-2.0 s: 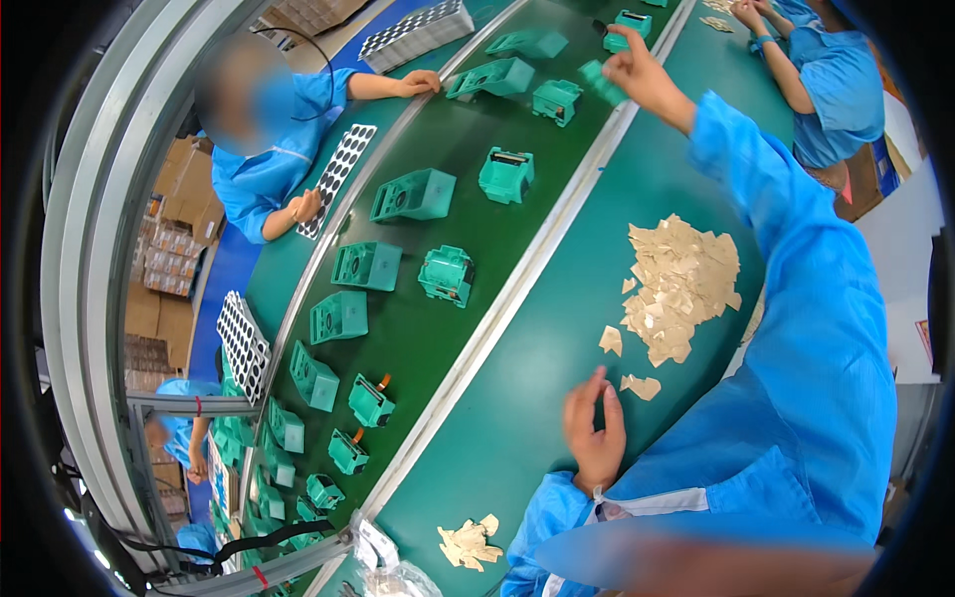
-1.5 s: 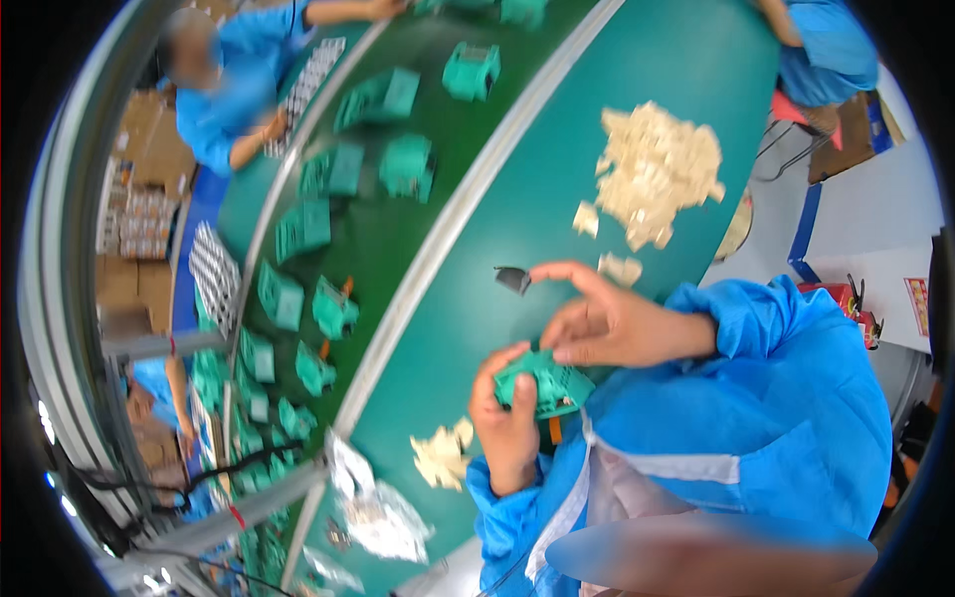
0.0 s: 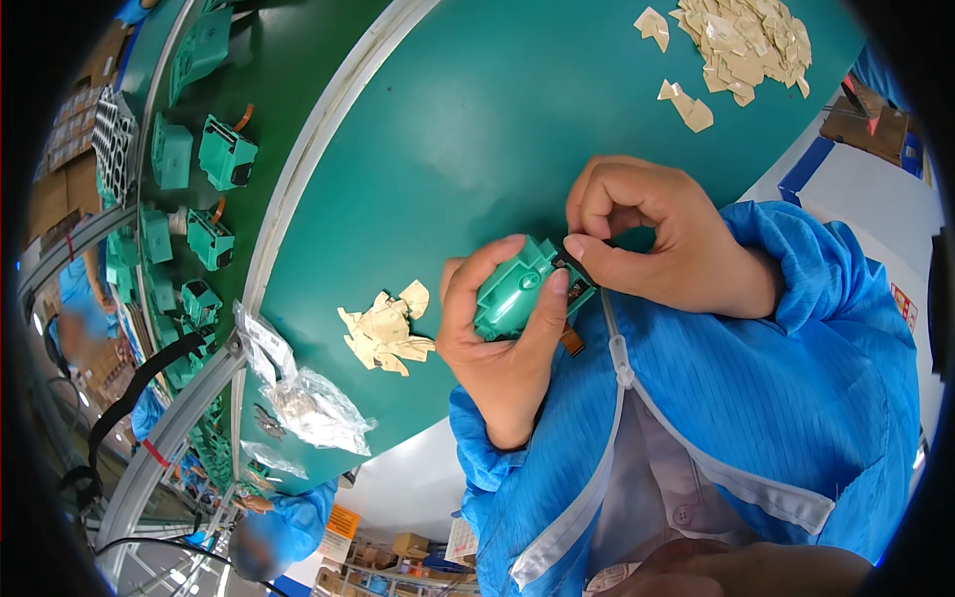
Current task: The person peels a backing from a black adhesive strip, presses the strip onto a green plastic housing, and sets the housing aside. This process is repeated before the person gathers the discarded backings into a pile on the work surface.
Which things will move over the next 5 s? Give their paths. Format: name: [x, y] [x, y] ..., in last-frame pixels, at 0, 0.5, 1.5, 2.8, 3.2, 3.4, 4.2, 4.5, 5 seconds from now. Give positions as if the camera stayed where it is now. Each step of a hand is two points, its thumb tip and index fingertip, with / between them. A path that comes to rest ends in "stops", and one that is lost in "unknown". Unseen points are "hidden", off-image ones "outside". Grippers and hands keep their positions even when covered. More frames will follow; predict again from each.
green plastic housing: [528, 290] [536, 282] [574, 273] [591, 257] [601, 246] [601, 237] [257, 94] stops
black adhesive strip: [575, 263] [574, 257] [572, 294] [579, 286] [584, 280] [581, 261] hidden hidden hidden
left hand: [564, 277]/[518, 242] [557, 271]/[520, 243] [545, 311]/[516, 268] [552, 307]/[522, 262] [558, 303]/[528, 260] [555, 291]/[519, 252] [227, 106]/[232, 100] [304, 184]/[283, 174] [415, 273]/[396, 264]
right hand: [581, 250]/[611, 243] [583, 247]/[612, 240] [577, 287]/[603, 278] [588, 276]/[605, 270] [588, 275]/[609, 267] [587, 268]/[596, 240] [617, 156]/[591, 129] [618, 172]/[602, 160] [607, 183]/[593, 175]

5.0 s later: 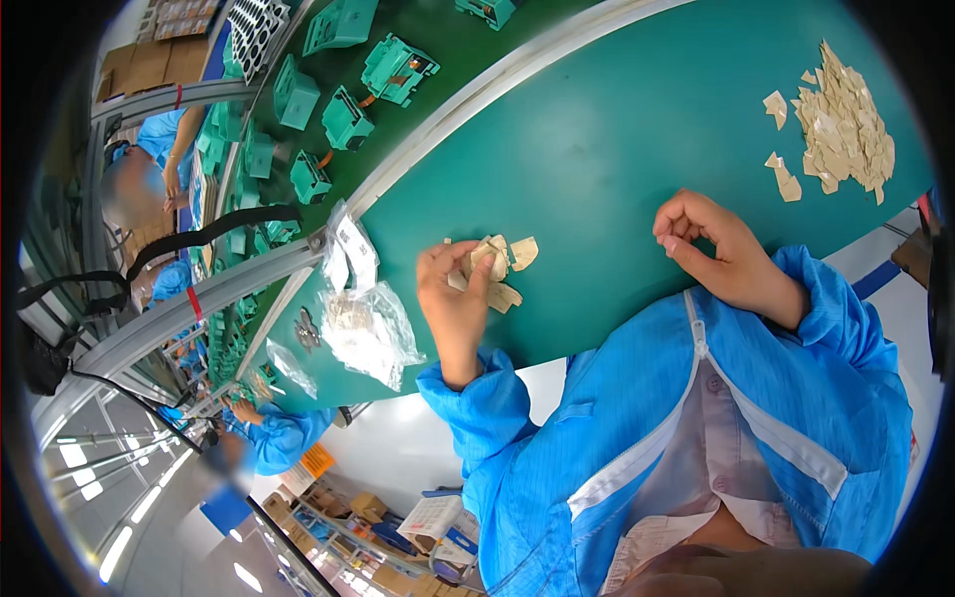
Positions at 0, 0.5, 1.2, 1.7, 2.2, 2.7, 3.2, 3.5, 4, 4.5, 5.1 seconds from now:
black adhesive strip: hidden [549, 242] [641, 250] [627, 238] [654, 230] [656, 230] [658, 252] [663, 247] [669, 274] [714, 269] hidden
beige backing piece: hidden [552, 241] [610, 238] [650, 238] [671, 213] [662, 219] [677, 236] [674, 237] [706, 197] [733, 162] [776, 197]
left hand: [489, 260]/[476, 246] [542, 258]/[533, 252] [639, 274]/[640, 258] [641, 243]/[630, 223] [659, 242]/[660, 225] [657, 239]/[652, 223] [654, 257]/[652, 245] [661, 259]/[659, 243] [636, 271]/[637, 255] [684, 253]/[675, 215] [753, 256]/[766, 173]
right hand: [670, 245]/[661, 235] [641, 262]/[636, 250] [667, 266]/[666, 247] [692, 224]/[677, 215] [689, 217]/[684, 196] [684, 237]/[683, 223] [712, 199]/[717, 190] [686, 257]/[686, 237] [726, 196]/[707, 183] [726, 261]/[729, 254] unknown

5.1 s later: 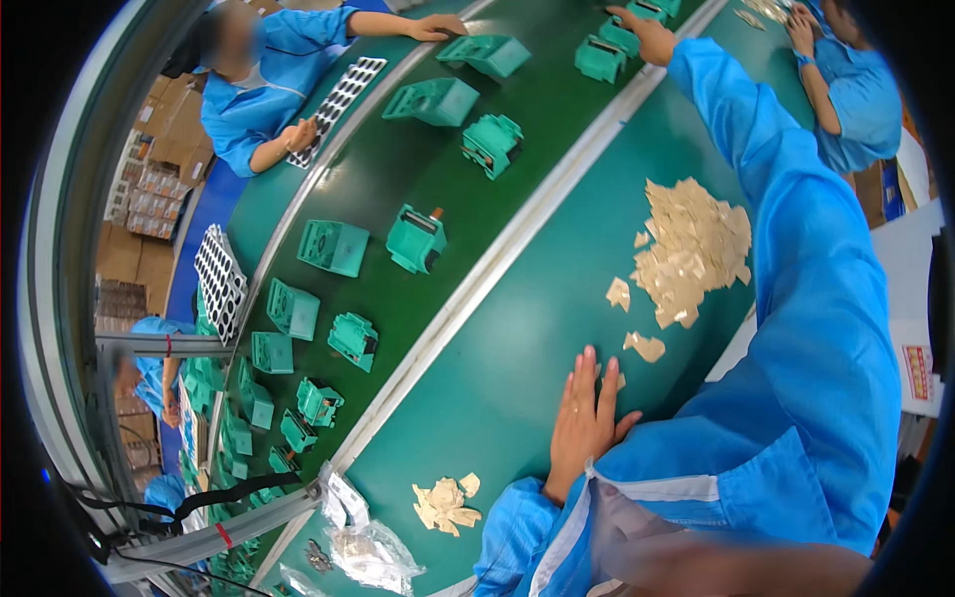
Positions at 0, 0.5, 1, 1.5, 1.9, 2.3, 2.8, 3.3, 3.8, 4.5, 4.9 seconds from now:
green plastic housing: [619, 36] [623, 70] [576, 486] [550, 484] [564, 479] [568, 472] [572, 470] [573, 474] [583, 467] [585, 462] [587, 460]
black adhesive strip: hidden hidden [530, 386] [588, 462] [594, 452] [594, 449] [594, 447] [592, 458] [594, 471] stops
left hand: [639, 415]/[615, 358] [619, 406]/[585, 369] [581, 473]/[562, 435] [570, 478]/[547, 445] [590, 475]/[562, 445] [585, 465]/[567, 440] [581, 460]/[573, 442] [583, 470]/[574, 444] [585, 485]/[561, 455] [588, 482]/[559, 453] [591, 482]/[549, 453]
right hand: [647, 40]/[612, 8] [626, 77]/[614, 14] [594, 470]/[546, 385] [590, 454]/[602, 446] [591, 453]/[606, 445] [593, 448]/[608, 440] [596, 444]/[610, 436] [592, 454]/[600, 449] [596, 470]/[607, 461] unknown

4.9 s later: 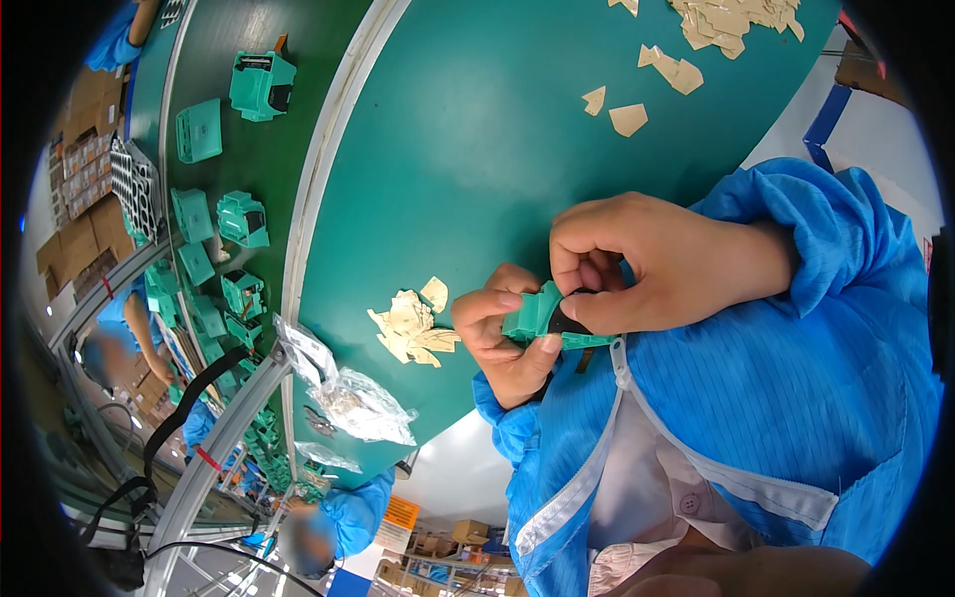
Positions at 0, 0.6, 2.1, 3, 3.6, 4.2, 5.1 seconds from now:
green plastic housing: [552, 319] [549, 313] [215, 249] stops
black adhesive strip: hidden hidden [469, 288] [555, 228] [521, 215] [546, 224] [536, 220]
beige backing piece: hidden hidden [466, 291] [554, 229] [518, 213] [531, 211] [549, 208]
left hand: [563, 336]/[501, 292] [565, 333]/[488, 298] [530, 306]/[471, 297] [563, 245]/[530, 217] [533, 233]/[515, 216] [549, 237]/[538, 227] [542, 238]/[532, 216]
right hand: [575, 317]/[589, 298] [575, 307]/[581, 287] [588, 239]/[574, 233] [554, 208]/[531, 174] [551, 221]/[536, 205] [567, 222]/[559, 210] [559, 200]/[530, 182]

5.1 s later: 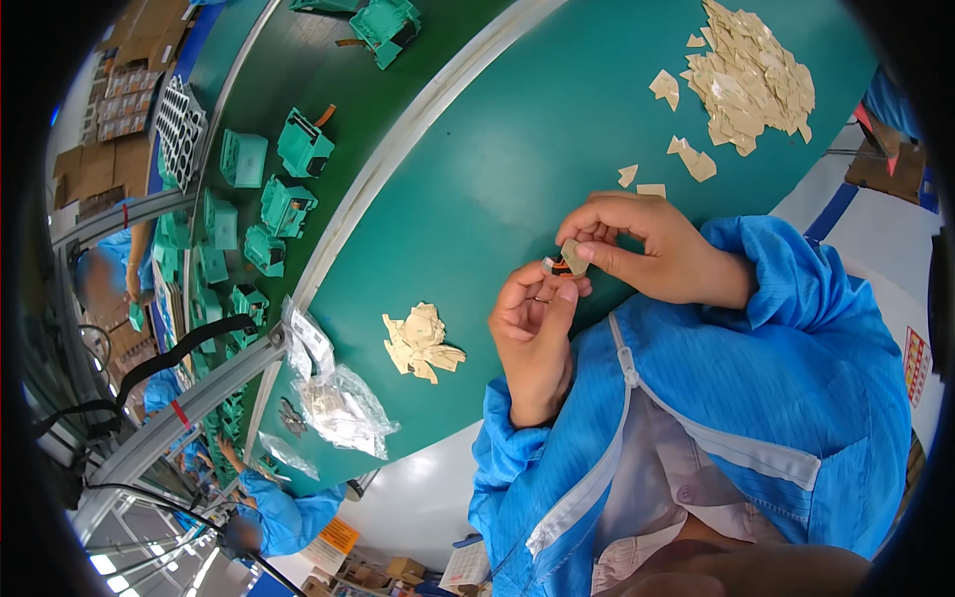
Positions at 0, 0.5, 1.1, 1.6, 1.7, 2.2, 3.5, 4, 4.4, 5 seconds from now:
green plastic housing: hidden hidden hidden hidden hidden hidden hidden hidden [763, 44] [640, 243]
black adhesive strip: [561, 266] [539, 260] [565, 266] [602, 320] [610, 317] [816, 80] [822, 67] hidden outside [687, 194]
beige backing piece: [575, 257] [544, 244] [570, 252] [628, 237] [628, 237] hidden hidden hidden hidden hidden
pile of beige backings: [752, 78] [752, 78] [752, 78] [752, 78] [752, 78] [752, 78] [750, 67] [763, 48] stops
left hand: [562, 282]/[557, 262] [549, 267]/[546, 253] [564, 283]/[554, 273] [568, 311]/[532, 294] [581, 305]/[541, 280] [677, 245]/[635, 154] [696, 120]/[677, 70] [693, 113]/[677, 68] [684, 89]/[620, 39] [630, 233]/[609, 199]
right hand: [583, 252]/[563, 233] [579, 264]/[577, 247] [590, 252]/[587, 245] [603, 275]/[594, 272] [612, 298]/[599, 293] [807, 111]/[819, 87] [803, 88]/[829, 70] unknown

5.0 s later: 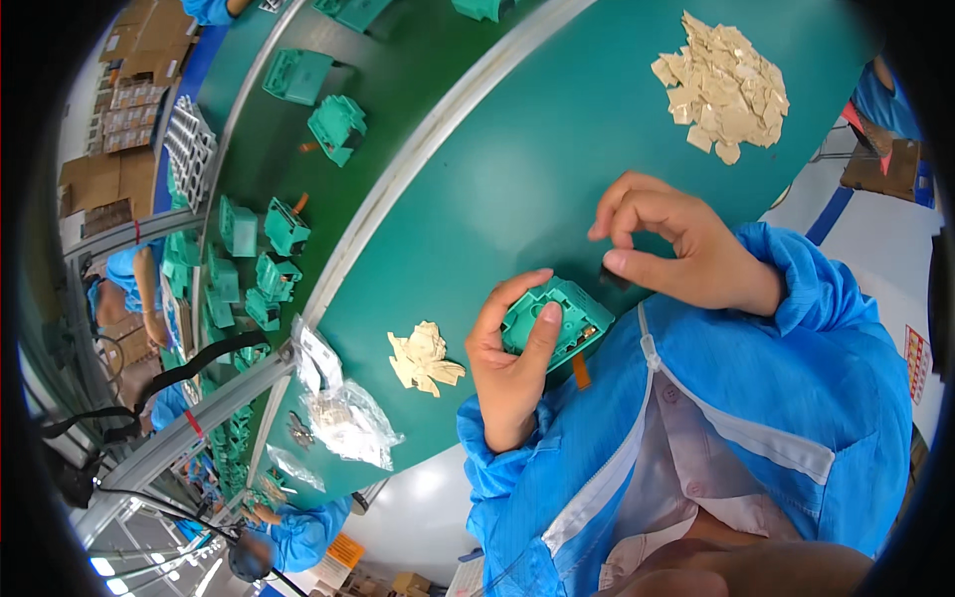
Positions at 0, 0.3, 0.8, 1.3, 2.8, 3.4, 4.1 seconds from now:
green plastic housing: [555, 322] [560, 323] [561, 310] [558, 302] [570, 306] [542, 266] [504, 217]
black adhesive strip: [610, 272] [593, 298] [598, 285] [595, 281] [585, 305] [586, 296] [492, 195]
left hand: [559, 305]/[543, 274] [579, 320]/[559, 281] [587, 310]/[562, 275] [580, 301]/[563, 272] [570, 321]/[552, 289] unknown
right hand: [618, 262]/[628, 255] [599, 290]/[614, 287] [600, 286]/[614, 277] [597, 281]/[614, 272] [587, 301]/[603, 294] [596, 295]/[604, 286] [605, 244]/[583, 198]

